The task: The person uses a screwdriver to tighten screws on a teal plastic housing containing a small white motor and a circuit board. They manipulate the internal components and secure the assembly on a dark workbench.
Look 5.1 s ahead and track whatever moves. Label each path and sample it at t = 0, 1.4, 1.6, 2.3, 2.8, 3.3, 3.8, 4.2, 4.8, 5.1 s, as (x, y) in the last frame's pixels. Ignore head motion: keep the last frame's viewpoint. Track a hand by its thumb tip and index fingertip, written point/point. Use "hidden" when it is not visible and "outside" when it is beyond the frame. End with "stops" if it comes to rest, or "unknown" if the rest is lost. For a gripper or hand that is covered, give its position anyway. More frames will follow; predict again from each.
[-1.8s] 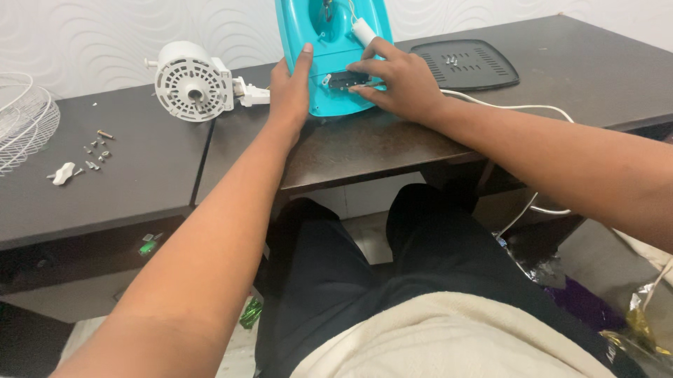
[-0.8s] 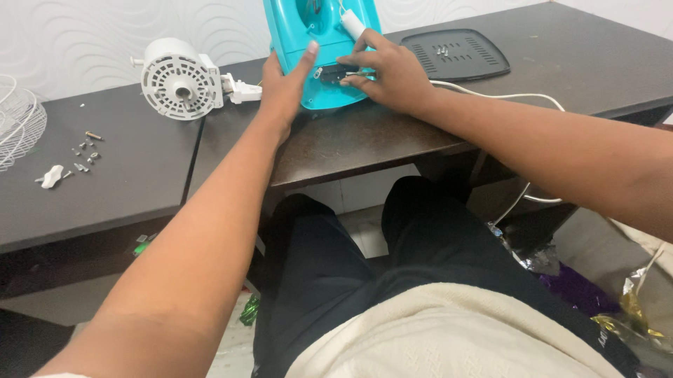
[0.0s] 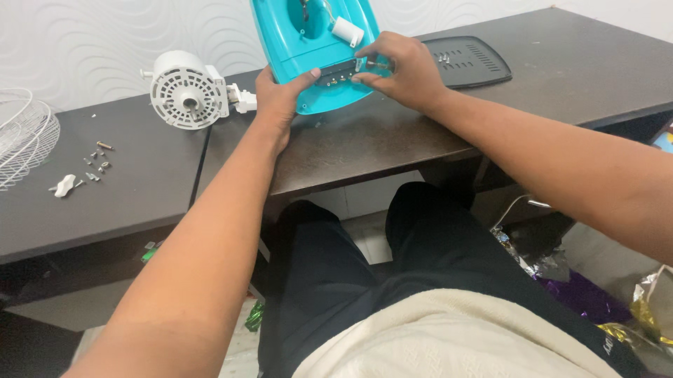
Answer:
teal plastic fan base housing: (317, 36) (320, 43) (322, 43) (323, 42) (329, 44) (326, 44) (318, 37) (321, 41) stops
green-handled screwdriver: (379, 65) (380, 62) (381, 64) (371, 83) (362, 82) (360, 81) (385, 60) (380, 64) stops
left hand: (316, 72)/(303, 61) (330, 88)/(310, 68) (330, 89)/(311, 67) (329, 91)/(312, 66) (334, 97)/(317, 67) (332, 85)/(319, 67) (318, 76)/(303, 64) (323, 81)/(307, 68) stops
right hand: (357, 80)/(360, 57) (365, 72)/(365, 63) (365, 76)/(366, 68) (356, 93)/(341, 62) (349, 92)/(342, 72) (349, 90)/(335, 72) (363, 82)/(370, 61) (364, 81)/(370, 71) (370, 73)/(366, 61) (372, 73)/(368, 62)

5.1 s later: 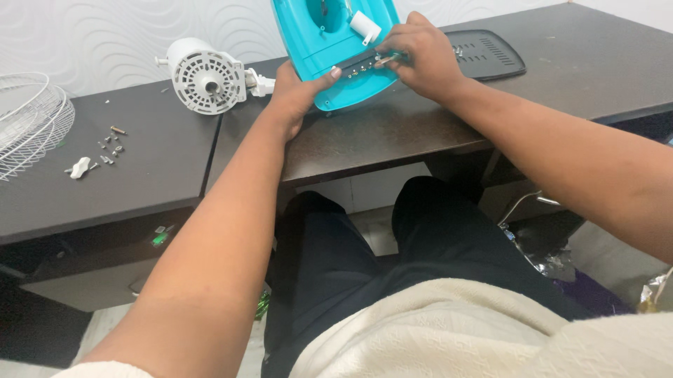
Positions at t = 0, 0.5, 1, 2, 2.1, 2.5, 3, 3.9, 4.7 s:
green-handled screwdriver: (392, 59) (387, 58) (379, 70) (393, 57) (391, 56) (393, 54) (403, 49) (395, 55) (380, 66)
left hand: (340, 74)/(322, 56) (342, 78)/(283, 9) (352, 92)/(320, 19) (344, 86)/(328, 74) stops
right hand: (385, 65)/(381, 54) (377, 77)/(374, 51) (373, 80)/(365, 63) (382, 73)/(380, 58) (383, 72)/(379, 57) (381, 69)/(380, 57) (383, 70)/(385, 55) (380, 64)/(383, 55) (374, 75)/(362, 59)

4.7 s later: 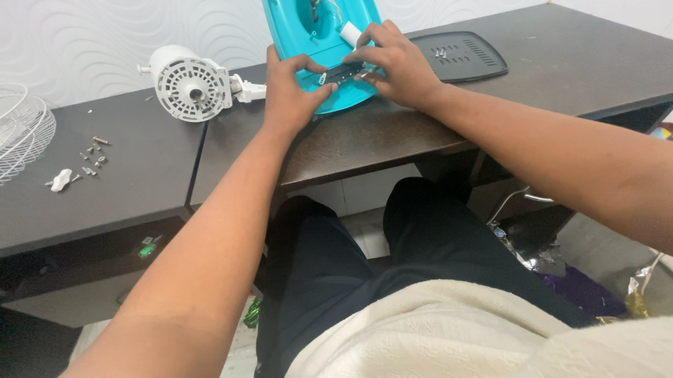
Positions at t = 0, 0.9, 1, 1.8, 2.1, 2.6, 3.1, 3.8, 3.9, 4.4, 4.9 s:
green-handled screwdriver: (368, 69) (473, 30) (469, 30) (401, 41) (357, 73) (365, 65) (405, 62) (392, 60) (395, 60) (397, 61) (389, 64)
small metal screw: hidden hidden hidden (367, 62) (325, 88) (330, 84) hidden hidden hidden hidden hidden
right hand: (362, 78)/(349, 63) (462, 54)/(463, 47) (459, 57)/(462, 50) (374, 60)/(376, 57) (329, 92)/(335, 87) (336, 85)/(342, 82) (373, 83)/(378, 75) (359, 83)/(366, 78) (359, 79)/(366, 75) (364, 80)/(372, 72) (363, 82)/(366, 70)

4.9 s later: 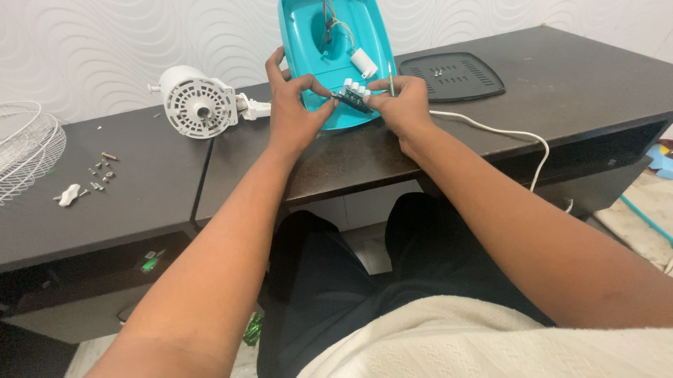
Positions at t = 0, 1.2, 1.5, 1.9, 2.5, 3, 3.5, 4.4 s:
green-handled screwdriver: (391, 83) (345, 84) (344, 83) (350, 92) stops
left hand: (334, 104)/(323, 98) (333, 100)/(325, 101) (347, 115)/(324, 73) (353, 134)/(324, 58) (350, 127)/(323, 59) (351, 135)/(314, 47) (344, 120)/(324, 58) (333, 105)/(325, 89)
right hand: (366, 100)/(369, 89) (344, 108)/(359, 93) (348, 105)/(357, 90) (361, 105)/(359, 89) (357, 102)/(355, 90) (357, 105)/(353, 91) (357, 108)/(346, 92) (357, 106)/(347, 88)

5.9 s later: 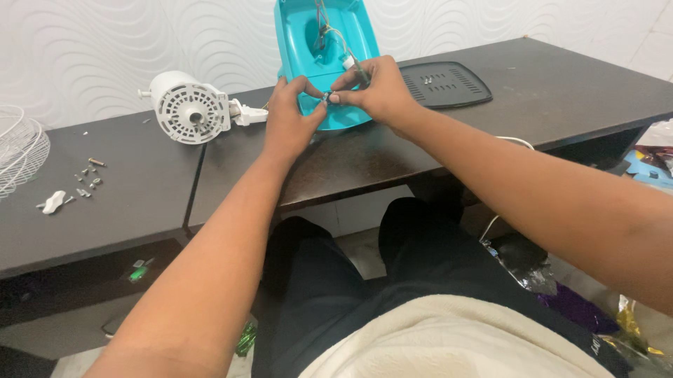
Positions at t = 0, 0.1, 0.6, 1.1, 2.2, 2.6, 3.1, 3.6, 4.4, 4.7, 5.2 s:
green-handled screwdriver: (361, 71) (358, 76) (351, 78) (352, 78) (351, 77) (328, 73) (324, 86) (328, 87) (345, 95) (358, 103) (362, 105)
right hand: (333, 102)/(337, 93) (331, 104)/(334, 97) (325, 107)/(329, 102) (326, 106)/(331, 101) (325, 107)/(331, 103) (327, 108)/(333, 98) (325, 101)/(329, 93) (327, 103)/(334, 95) (332, 112)/(337, 101) (359, 118)/(366, 105) (360, 115)/(350, 100)

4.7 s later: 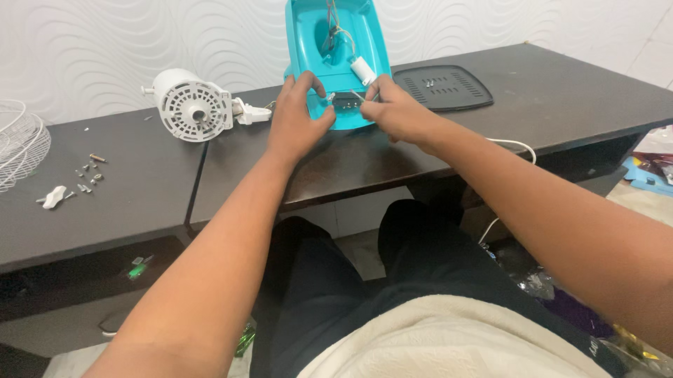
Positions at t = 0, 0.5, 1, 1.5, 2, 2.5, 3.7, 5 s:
green-handled screwdriver: (364, 100) (368, 102) (369, 105) (372, 87) (373, 85) (369, 92) (366, 92) (350, 93)
right hand: (364, 115)/(371, 102) (365, 112)/(356, 97) (373, 115)/(368, 99) (377, 88)/(371, 81) (367, 80)/(364, 80) (362, 86)/(359, 85) (356, 89)/(359, 90) (348, 93)/(366, 83)

